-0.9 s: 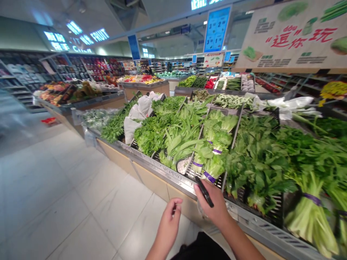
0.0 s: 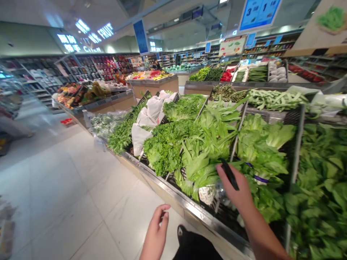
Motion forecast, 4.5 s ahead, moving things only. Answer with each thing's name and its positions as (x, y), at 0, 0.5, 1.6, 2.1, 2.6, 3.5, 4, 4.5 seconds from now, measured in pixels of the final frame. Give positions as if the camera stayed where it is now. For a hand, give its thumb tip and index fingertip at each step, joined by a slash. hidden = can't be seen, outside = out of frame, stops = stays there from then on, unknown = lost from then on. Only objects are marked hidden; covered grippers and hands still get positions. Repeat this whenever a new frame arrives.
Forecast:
black phone: (229, 174) (222, 172) (175, 220) (184, 229) outside outside outside hidden
clear plastic bag: (222, 194) (223, 196) outside outside hidden hidden outside hidden
left hand: (168, 211)/(170, 208) (174, 192)/(177, 191) (146, 205)/(151, 206) (146, 218)/(152, 220) (159, 232)/(166, 232) outside outside unknown
right hand: (217, 170)/(216, 174) (211, 168)/(216, 177) (173, 213)/(174, 224) (180, 225)/(178, 234) (159, 251)/(160, 247) outside outside unknown

